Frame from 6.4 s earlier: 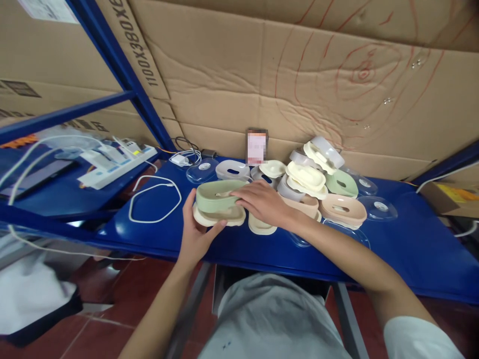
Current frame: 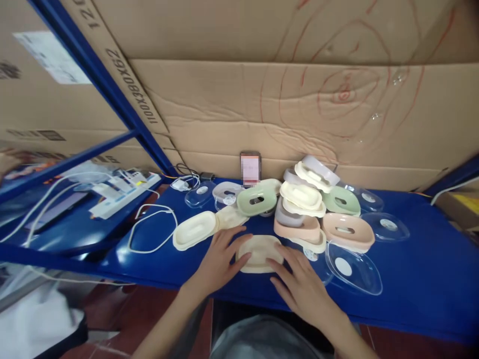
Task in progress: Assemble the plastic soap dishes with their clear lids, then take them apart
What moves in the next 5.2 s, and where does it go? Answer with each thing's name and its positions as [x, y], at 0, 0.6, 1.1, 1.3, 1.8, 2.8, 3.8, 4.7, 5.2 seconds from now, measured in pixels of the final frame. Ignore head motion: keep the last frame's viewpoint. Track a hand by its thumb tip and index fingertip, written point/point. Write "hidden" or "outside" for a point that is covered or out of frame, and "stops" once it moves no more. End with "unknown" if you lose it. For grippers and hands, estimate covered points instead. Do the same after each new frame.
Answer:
green soap dish insert: [257, 199] [257, 199] [257, 199] [257, 199] [257, 199] [259, 197] [259, 197] [258, 197] [261, 242]
cream soap dish base: [259, 253] [260, 254] [261, 253] [259, 254] [261, 254] [260, 253] [259, 257] [260, 255] [264, 267]
left hand: [246, 252]/[252, 237] [250, 255]/[257, 245] [253, 257]/[258, 245] [249, 224]/[250, 213] [251, 178]/[244, 165] [256, 222]/[262, 209] [253, 217]/[260, 208] [249, 211]/[256, 203] [247, 265]/[257, 255]
right hand: [278, 277]/[268, 262] [274, 275]/[267, 266] [275, 275]/[267, 266] [274, 275]/[267, 265] [276, 274]/[268, 266] [275, 274]/[268, 266] [279, 275]/[265, 265] [283, 277]/[272, 272] [285, 272]/[279, 253]

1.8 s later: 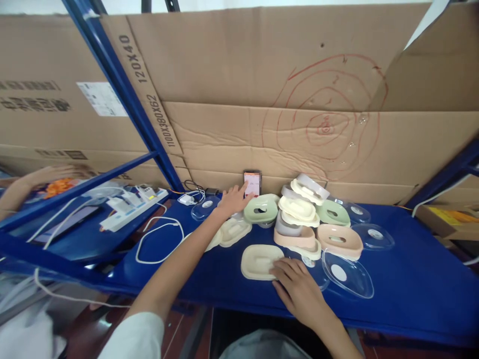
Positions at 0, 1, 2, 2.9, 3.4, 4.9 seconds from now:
green soap dish insert: [261, 209] [260, 210] [260, 210] [259, 211] [263, 250] [262, 264]
cream soap dish base: [263, 262] [262, 261] [262, 264] [262, 262] [266, 272] [264, 284]
left hand: [253, 193]/[247, 182] [258, 233]/[263, 221] [255, 228]/[261, 220] [251, 223]/[258, 216] [251, 270]/[260, 260] [252, 281]/[257, 275]
right hand: [277, 280]/[270, 273] [276, 280]/[269, 273] [279, 280]/[267, 270] [284, 281]/[273, 276] [285, 278]/[279, 258] [313, 291]/[307, 280]

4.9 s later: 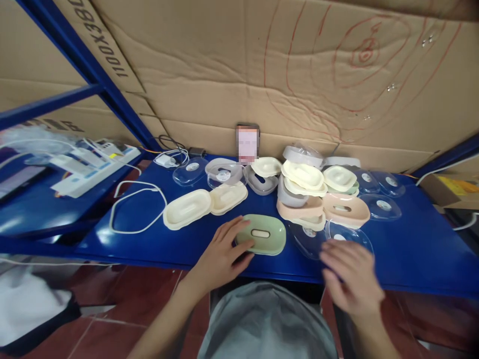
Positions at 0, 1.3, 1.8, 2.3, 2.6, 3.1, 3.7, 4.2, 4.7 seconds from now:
green soap dish insert: [260, 234] [263, 253] [367, 250] [394, 253] [410, 255] stops
cream soap dish base: [187, 208] [187, 208] [189, 206] [237, 236] [264, 239] [264, 247] hidden hidden [268, 265]
clear plastic lid: [349, 238] [265, 248] [374, 246] [400, 248] [414, 249] stops
pink soap dish insert: [345, 208] [345, 208] [345, 208] [345, 208] [345, 208] [349, 216] [265, 242] [266, 239] [265, 246]
left hand: [249, 251]/[255, 245] [260, 278]/[258, 228] [196, 228]/[192, 210] [224, 254]/[231, 249] [252, 256]/[259, 254] [252, 264]/[257, 243] [257, 269]/[255, 227] [256, 264]/[261, 236] [246, 266]/[261, 244]
right hand: [318, 263]/[314, 253] [266, 274]/[256, 247] [357, 270]/[379, 245] unknown

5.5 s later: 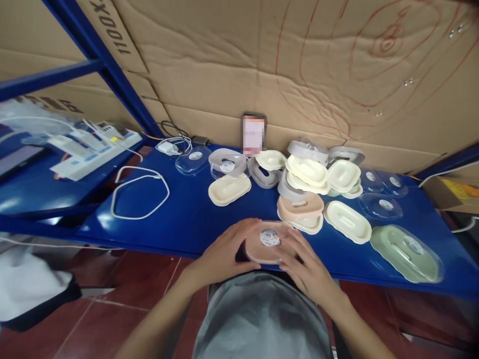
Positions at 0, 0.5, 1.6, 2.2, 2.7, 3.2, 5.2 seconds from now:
pink soap dish insert: [269, 242] [270, 245] [278, 247] [369, 243] [453, 239] stops
clear plastic lid: [270, 238] [272, 242] [281, 244] [374, 240] [459, 236] stops
pink soap dish insert: [301, 206] [301, 206] [301, 206] [301, 206] [304, 203] [287, 227] [288, 228]
cream soap dish base: [305, 223] [305, 223] [305, 223] [305, 223] [312, 224] [294, 247] [289, 247]
left hand: [259, 266]/[262, 222] [258, 263]/[262, 224] [257, 276]/[257, 221] [255, 250]/[264, 233] [288, 234]/[294, 215] [267, 243]/[275, 237] [271, 248]/[281, 240]
right hand: [285, 262]/[272, 248] [288, 263]/[275, 252] [289, 268]/[289, 246] unknown

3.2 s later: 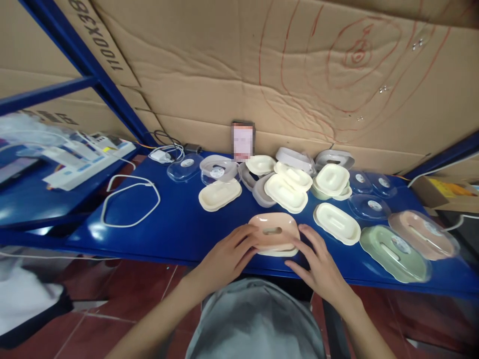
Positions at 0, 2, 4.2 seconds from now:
pink soap dish insert: [274, 230] [273, 232] [371, 199]
clear plastic lid: [370, 206] hidden [375, 196]
cream soap dish base: [285, 194] [285, 194] [276, 242]
left hand: [253, 248]/[262, 241] [259, 252]/[268, 244] [280, 272]/[284, 255]

